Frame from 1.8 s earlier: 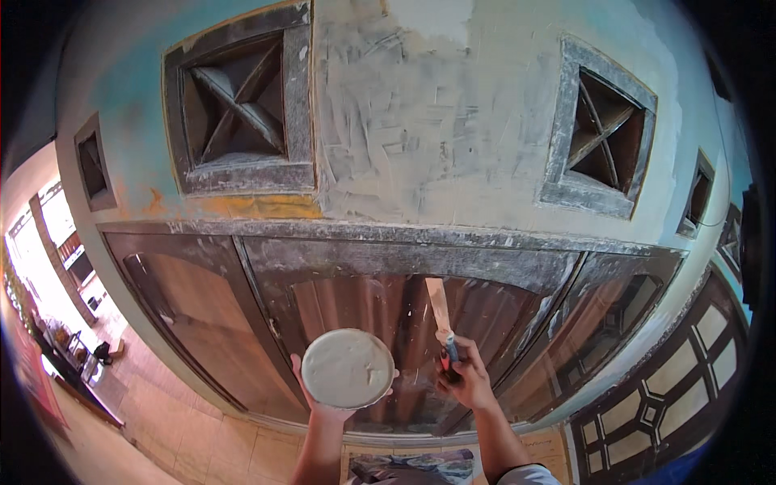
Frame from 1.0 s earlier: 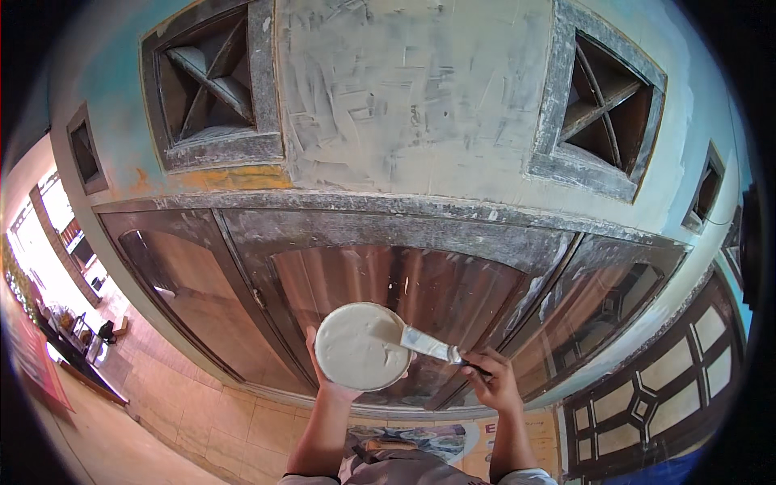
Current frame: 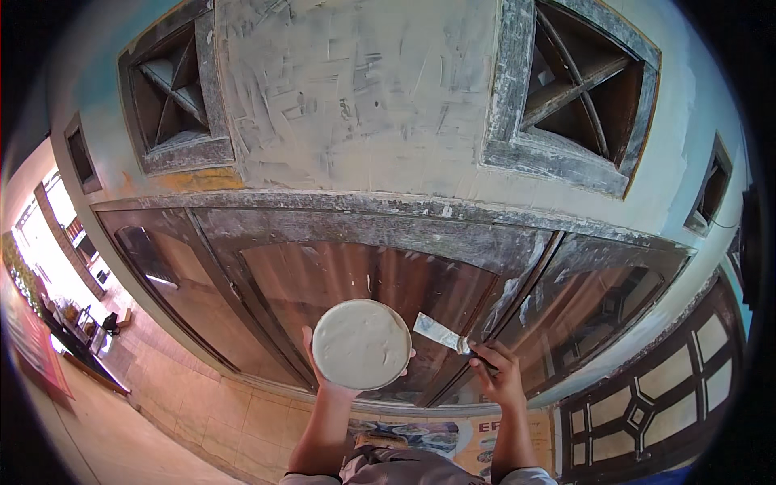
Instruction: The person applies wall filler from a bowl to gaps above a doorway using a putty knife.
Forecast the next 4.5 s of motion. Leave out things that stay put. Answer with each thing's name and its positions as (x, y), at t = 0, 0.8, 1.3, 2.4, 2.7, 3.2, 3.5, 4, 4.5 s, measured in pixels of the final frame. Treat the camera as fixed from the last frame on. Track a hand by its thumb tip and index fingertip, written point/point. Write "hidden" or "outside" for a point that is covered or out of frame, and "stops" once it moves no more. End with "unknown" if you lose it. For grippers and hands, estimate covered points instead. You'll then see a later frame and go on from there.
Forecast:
round bowl of wall filler: (361, 346) (369, 336) (369, 339) (362, 341) (360, 341) (363, 338) (363, 323) (354, 301) (341, 300)
putty knife with red-black handle: (457, 343) (445, 341) (444, 340) (439, 348) (444, 341) (447, 331) (443, 317) (447, 294) (415, 307)
left hand: (303, 326)/(374, 309) (308, 327)/(362, 303) (308, 331)/(358, 306) (303, 335)/(353, 311) (298, 337)/(353, 311) (303, 327)/(361, 302) (298, 314)/(354, 285) (284, 286)/(354, 257) (276, 283)/(334, 258)
right hand: (472, 360)/(472, 345) (474, 355)/(463, 338) (474, 354)/(462, 336) (467, 354)/(455, 341) (474, 349)/(460, 334) (481, 336)/(469, 323) (479, 332)/(468, 312) (477, 311)/(474, 286) (446, 326)/(437, 303)

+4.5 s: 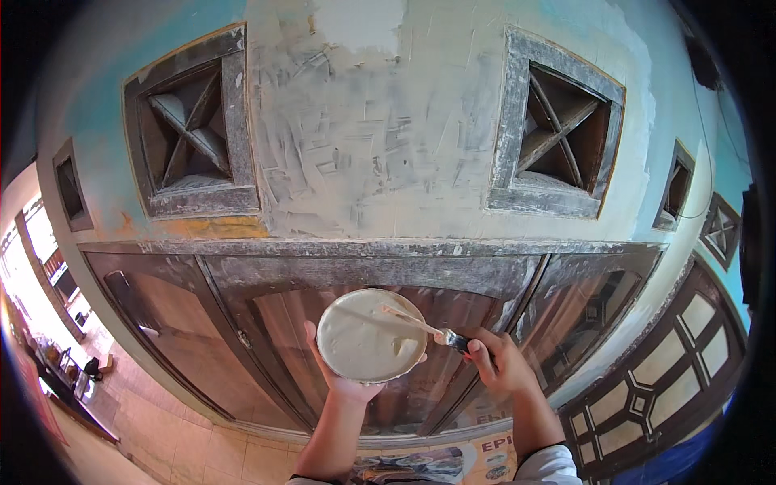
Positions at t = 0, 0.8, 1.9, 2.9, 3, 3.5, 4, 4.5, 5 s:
round bowl of wall filler: (371, 336) (322, 332) (300, 346) (278, 352) (274, 354) (276, 357) stops
putty knife with red-black handle: (439, 333) (406, 218) (399, 243) (407, 259) (410, 259) (398, 261) (393, 261) (393, 264) (404, 272)
left hand: (305, 327)/(360, 299) (261, 326)/(310, 298) (241, 341)/(288, 311) (221, 350)/(274, 314) (219, 351)/(274, 316) (221, 355)/(274, 322) (224, 355)/(277, 324) stops
right hand: (468, 345)/(456, 327) (407, 266)/(419, 225) (395, 282)/(407, 247) (401, 294)/(414, 263) (401, 296)/(414, 263) (391, 299)/(404, 266) (388, 300)/(400, 270) (390, 302)/(401, 271) (395, 308)/(409, 279)

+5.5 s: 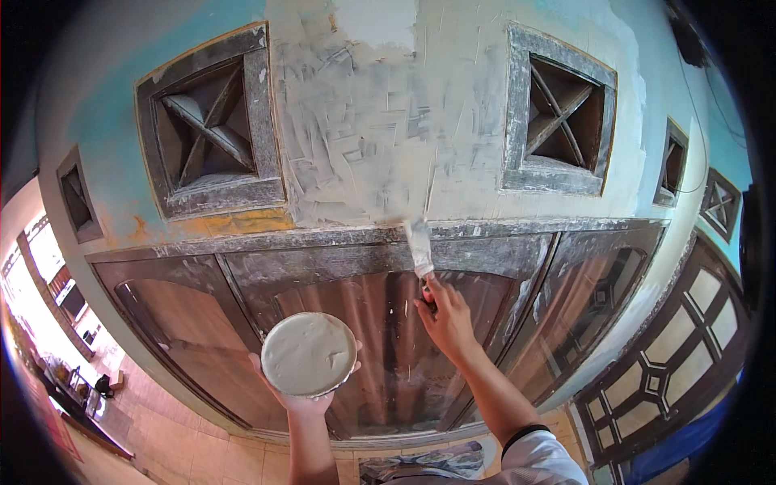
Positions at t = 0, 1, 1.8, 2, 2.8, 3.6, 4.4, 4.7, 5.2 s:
round bowl of wall filler: (309, 354) (325, 356) (366, 358) (364, 357) (395, 347) (429, 344) (439, 339) stops
putty knife with red-black handle: (423, 264) (436, 287) (451, 342) (449, 352) (488, 320) (494, 326) (504, 318) (502, 318) (514, 313)
left hand: (252, 357)/(301, 322) (269, 354)/(324, 322) (309, 345)/(367, 325) (306, 345)/(361, 322) (332, 337)/(400, 311) (364, 377)/(407, 318) (372, 379)/(421, 310) stops
right hand: (418, 298)/(429, 269) (431, 322)/(442, 295) (466, 360)/(465, 345) (466, 364)/(466, 348) (503, 338)/(500, 314) (518, 331)/(511, 318) (527, 323)/(520, 310) (527, 321)/(520, 311) (536, 308)/(525, 302)

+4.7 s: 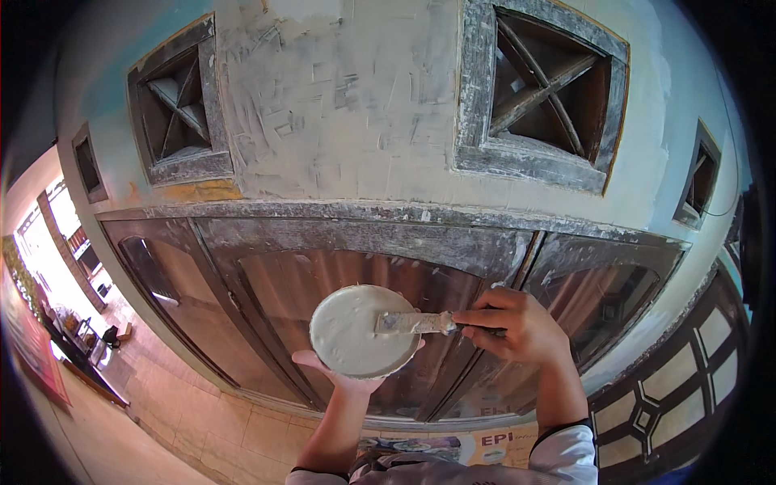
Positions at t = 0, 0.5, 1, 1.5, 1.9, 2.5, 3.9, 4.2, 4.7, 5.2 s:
round bowl of wall filler: (365, 331) (367, 335) (374, 329) (370, 319) (338, 306) (237, 323) (219, 331) stops
putty knife with red-black handle: (438, 323) (454, 320) (459, 313) (442, 305) (406, 284) (310, 237) (288, 218) (299, 229) (304, 221) (309, 226)
left hand: (287, 356)/(354, 294) (287, 359)/(356, 297) (289, 349)/(365, 288) (289, 341)/(356, 283) (263, 328)/(326, 271) (181, 344)/(238, 285) (167, 346)/(225, 290) stops
right hand: (470, 332)/(460, 319) (483, 320)/(471, 309) (485, 328)/(478, 305) (457, 328)/(463, 298) (420, 313)/(424, 282) (319, 272)/(318, 240) (297, 255)/(291, 224) (313, 264)/(298, 231) (321, 262)/(305, 227) (326, 266)/(308, 230)

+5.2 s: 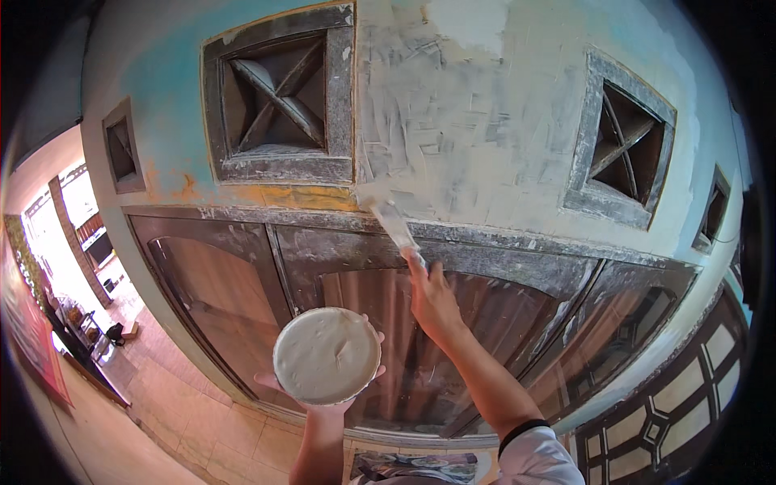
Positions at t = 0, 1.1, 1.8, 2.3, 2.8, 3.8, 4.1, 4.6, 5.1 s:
round bowl of wall filler: (326, 356) (329, 356) (334, 356) (338, 351) (351, 354) (425, 355) (437, 354) (459, 361) (469, 363)
putty knife with red-black handle: (406, 246) (408, 242) (401, 241) (423, 240) (436, 245) (496, 354) (507, 357) (525, 362) (525, 364)
left hand: (253, 378)/(333, 316) (255, 377)/(338, 313) (260, 374)/(347, 313) (265, 369)/(349, 311) (274, 371)/(362, 313) (365, 343)/(432, 325) (374, 343)/(441, 322) (397, 349)/(463, 329) (411, 350)/(474, 331)
right hand: (417, 286)/(410, 250) (418, 281)/(418, 250) (418, 285)/(407, 247) (430, 279)/(432, 250) (443, 285)/(442, 254) (507, 375)/(505, 361) (517, 375)/(514, 359) (533, 375)/(530, 360) (536, 375)/(531, 363)

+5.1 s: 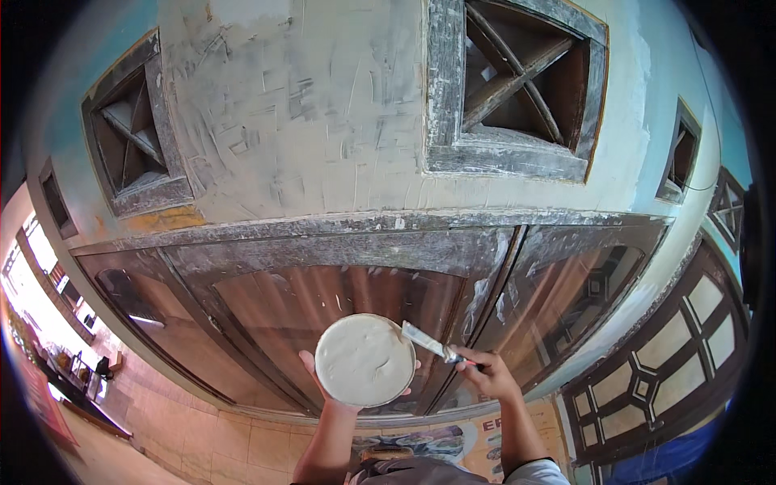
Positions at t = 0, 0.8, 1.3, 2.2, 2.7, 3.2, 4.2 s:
round bowl of wall filler: (365, 360) (363, 351) (362, 356) (358, 354) (356, 353) (368, 350) (355, 324)
putty knife with red-black handle: (445, 353) (441, 351) (437, 353) (436, 345) (444, 333) (461, 338) (445, 302)
right hand: (458, 366)/(453, 350) (466, 365)/(453, 342) (466, 365)/(450, 347) (461, 359)/(445, 342) (473, 346)/(455, 328) (487, 339)/(462, 333) (473, 316)/(453, 300)

